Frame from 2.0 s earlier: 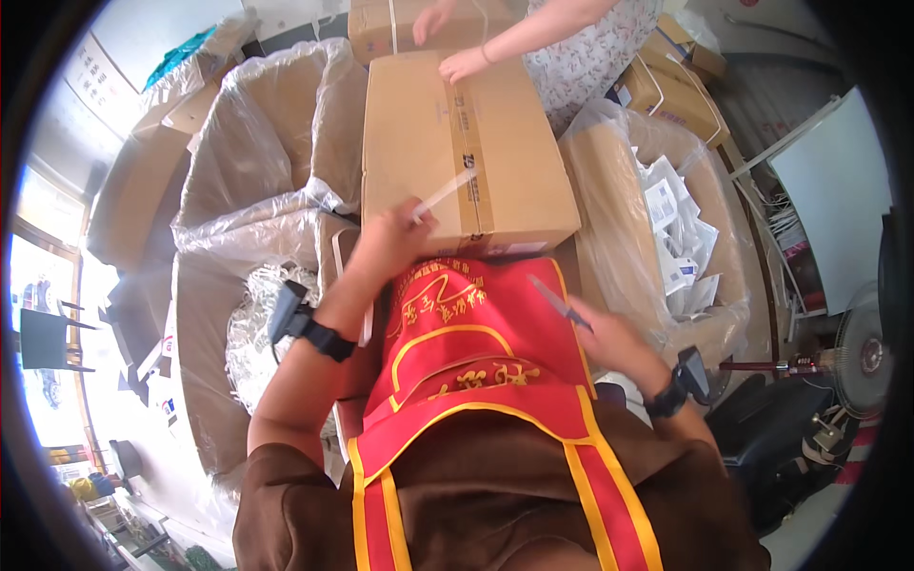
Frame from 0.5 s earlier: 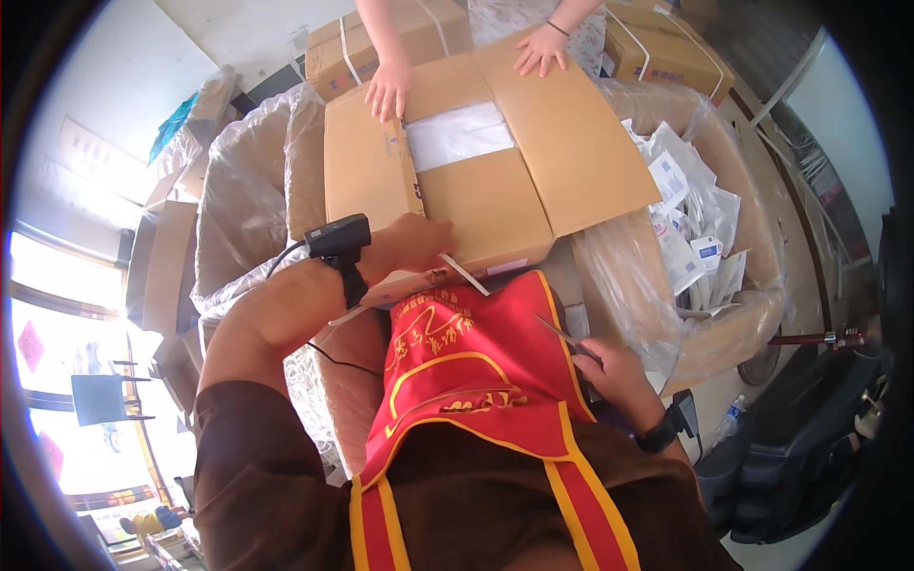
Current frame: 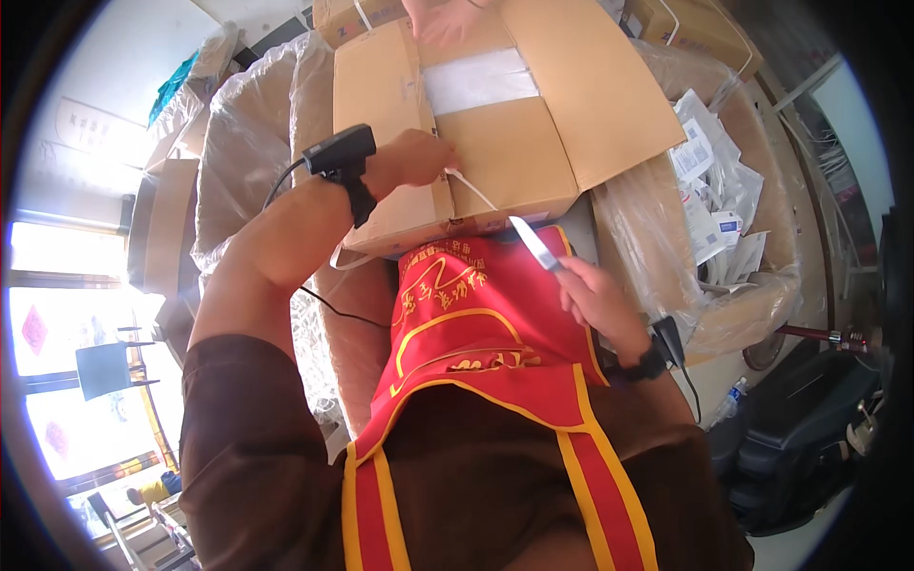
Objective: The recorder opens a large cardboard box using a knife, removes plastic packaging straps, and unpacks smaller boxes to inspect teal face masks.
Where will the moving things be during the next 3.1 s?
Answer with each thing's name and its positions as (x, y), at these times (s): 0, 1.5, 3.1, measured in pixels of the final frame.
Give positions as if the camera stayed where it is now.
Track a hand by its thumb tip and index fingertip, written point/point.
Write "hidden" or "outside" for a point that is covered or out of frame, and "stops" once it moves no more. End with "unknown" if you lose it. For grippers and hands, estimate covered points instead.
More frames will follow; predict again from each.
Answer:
large cardboard box: (478, 121) (431, 111) (449, 105)
small knife: (540, 250) (570, 63) hidden
white plastic packing straps: (464, 183) (238, 319) (199, 390)
left hand: (431, 166)/(449, 169) (168, 266)/(206, 270) (111, 384)/(148, 399)
right hand: (562, 273)/(551, 274) (593, 53)/(594, 40) (301, 213)/(271, 167)

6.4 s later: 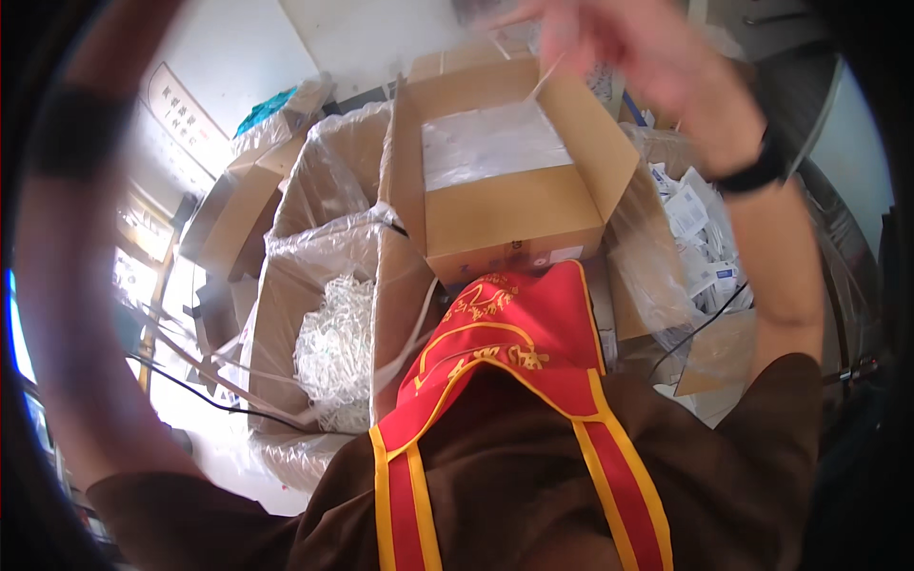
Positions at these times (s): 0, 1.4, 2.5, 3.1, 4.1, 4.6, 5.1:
white plastic packing straps: (243, 378) (779, 212) hidden (728, 109) (668, 101) stops
left hand: outside (550, 16)/(533, 33) (634, 38)/(631, 45) (454, 168)/(453, 172) (409, 197)/(404, 179) (356, 196)/(329, 179) (338, 200)/(339, 214)
right hand: outside/(543, 24) (808, 120)/(800, 122) unknown

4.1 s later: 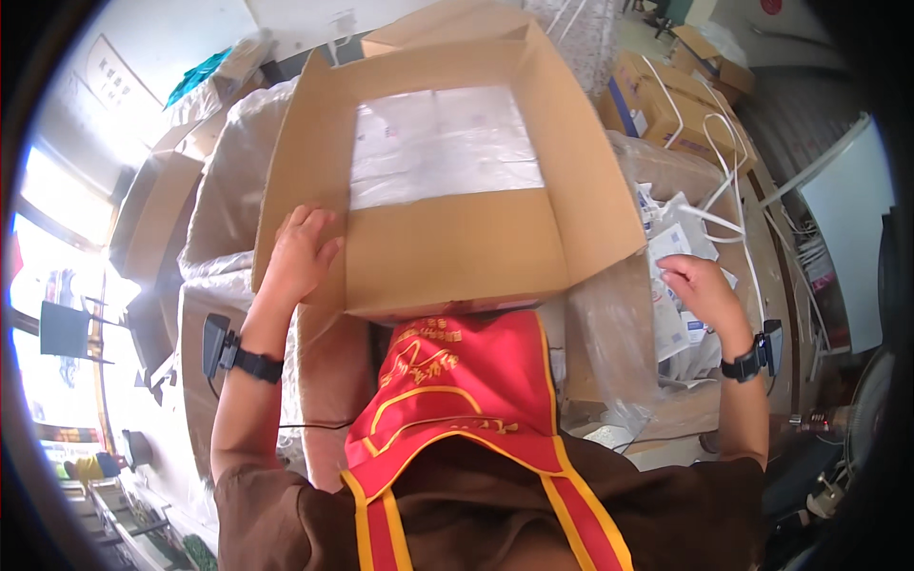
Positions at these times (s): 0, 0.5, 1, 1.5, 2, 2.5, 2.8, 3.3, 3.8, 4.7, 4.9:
large cardboard box: (450, 193) (432, 190) (434, 189) (424, 197) (461, 213) (512, 206) (515, 199) (509, 206) (508, 199) (500, 192) (479, 214)
left hand: (332, 243)/(326, 217) (269, 235)/(236, 212) (253, 229)/(256, 241) (254, 227)/(252, 237) (264, 242)/(272, 255) (319, 217)/(332, 229) (357, 237)/(344, 235) (410, 223)/(379, 213) (416, 228)/(387, 208) (338, 242)/(343, 243) (365, 325)/(369, 306)
right hand: (664, 280)/(659, 268) (480, 221)/(484, 189) (495, 209)/(502, 184) (526, 242)/(524, 216) (607, 331)/(599, 326) (653, 339)/(637, 323) (652, 338)/(626, 312) (638, 346)/(603, 312) (614, 358)/(582, 326) (563, 345)/(552, 311) (504, 346)/(506, 318)

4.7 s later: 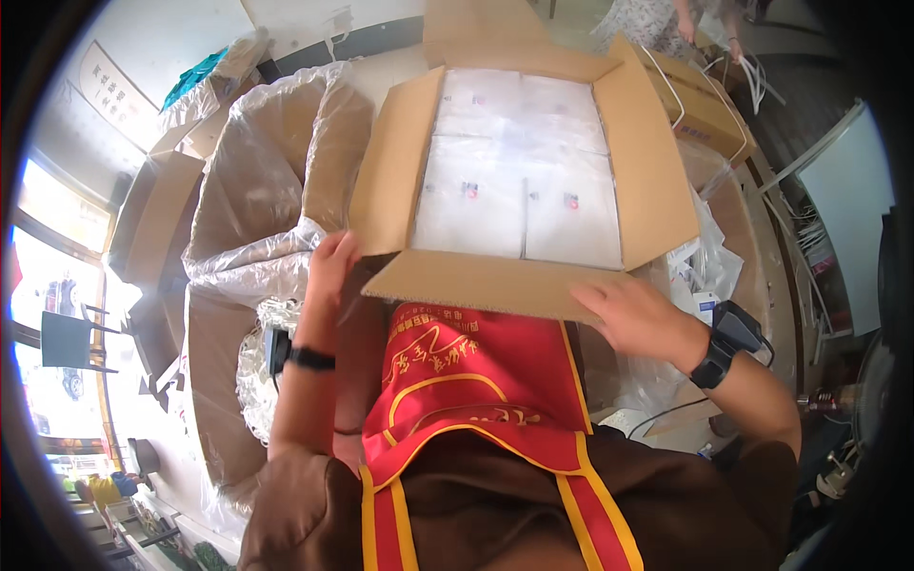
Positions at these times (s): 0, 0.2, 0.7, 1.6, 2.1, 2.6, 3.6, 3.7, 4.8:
large cardboard box: (521, 174) (506, 194) (489, 212) (518, 224) (522, 211) (474, 159) (481, 176) (483, 176) (467, 219)
left hand: (352, 231)/(355, 233) (388, 313)/(389, 295) (392, 252)/(381, 234) (377, 256)/(373, 230) (393, 144)/(385, 145) (355, 45)/(350, 20) (462, 233)/(451, 221) (458, 229)/(447, 218) (400, 240)/(367, 214)
right hand: (591, 322)/(579, 290) (534, 326)/(534, 298) (625, 218)/(591, 194) (668, 262)/(658, 251) (615, 306)/(610, 295) (383, 216)/(389, 205) (634, 176)/(634, 174) (648, 184)/(648, 180) (474, 402)/(467, 392)

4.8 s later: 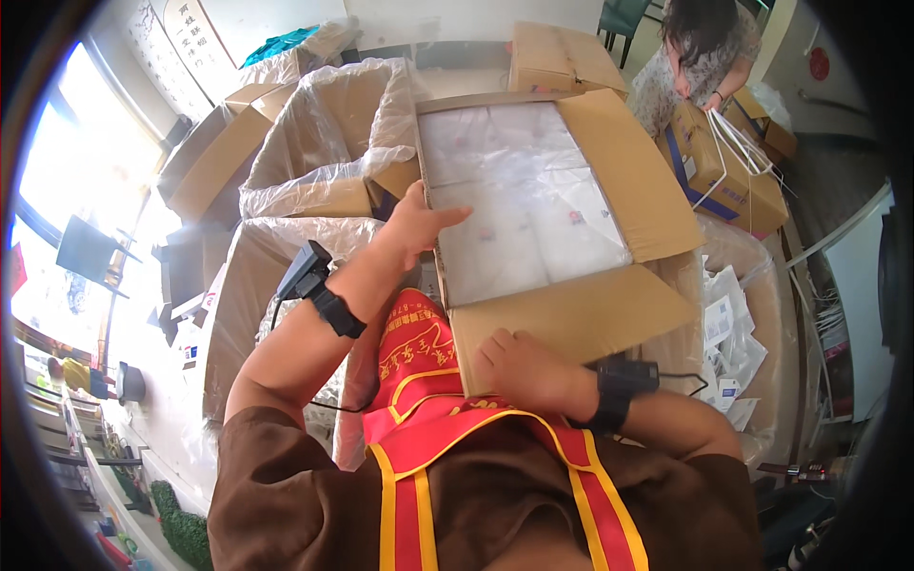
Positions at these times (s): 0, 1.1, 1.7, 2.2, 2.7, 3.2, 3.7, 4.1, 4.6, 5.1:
large cardboard box: (528, 211) (542, 168) (571, 189) (569, 193) (557, 182) (559, 190) (541, 219) (542, 217) (524, 213) (526, 217)
left hand: (469, 215)/(441, 192) (440, 217)/(429, 203) (511, 194)/(461, 193) (488, 181)/(484, 177) (468, 173)/(458, 162) (458, 188)/(450, 171) (426, 228)/(418, 209) (428, 226)/(420, 210) (407, 221)/(404, 208) (422, 234)/(415, 218)
right hand: (496, 377)/(493, 367) (585, 314)/(564, 286) (529, 332)/(518, 301) (602, 290)/(600, 231) (570, 263)/(564, 233) (554, 263)/(552, 258) (525, 332)/(533, 307) (624, 225)/(655, 211) (595, 218)/(609, 211) (605, 231)/(606, 217)

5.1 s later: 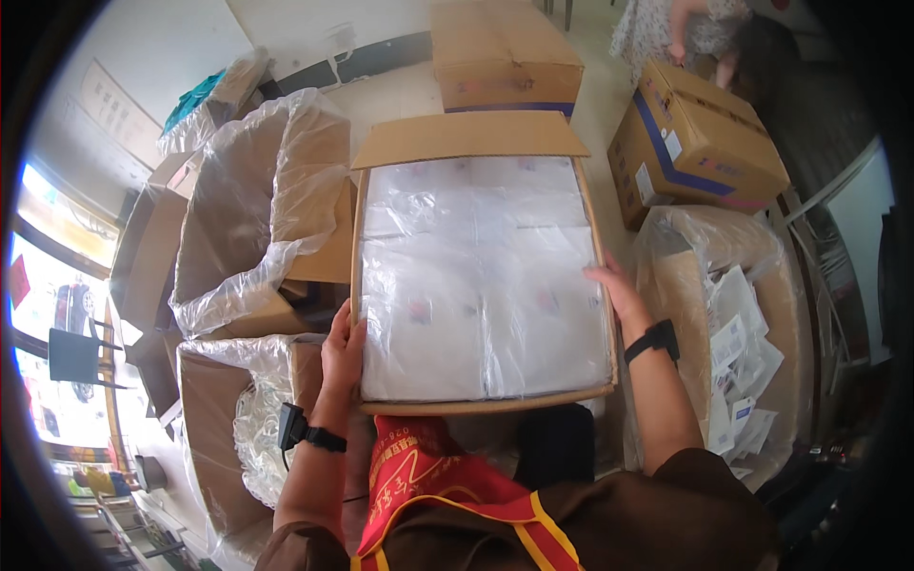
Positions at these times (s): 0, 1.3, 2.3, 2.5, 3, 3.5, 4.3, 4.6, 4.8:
large cardboard box: (483, 274) (484, 256) (467, 276) (474, 273) (481, 265) (487, 259) (502, 293) stops
clear plastic liner bag: (481, 274) (481, 274) (481, 274) (481, 274) (481, 274) (484, 261) (456, 344) (475, 321) (472, 290)
left hand: (361, 324)/(351, 302) (371, 353)/(355, 329) (369, 363)/(350, 335) (370, 360)/(352, 334) (369, 349)/(352, 325) (375, 337)/(358, 316) (364, 431)/(355, 400) (374, 417)/(352, 395) (362, 397)/(357, 383)
right hand: (588, 271)/(587, 243) (504, 135)/(488, 93) (464, 107)/(482, 114) (464, 104)/(488, 112) (484, 162)/(487, 156) (510, 290)/(511, 279) (513, 502)/(504, 488) (611, 432)/(622, 400) (636, 396)/(639, 382)

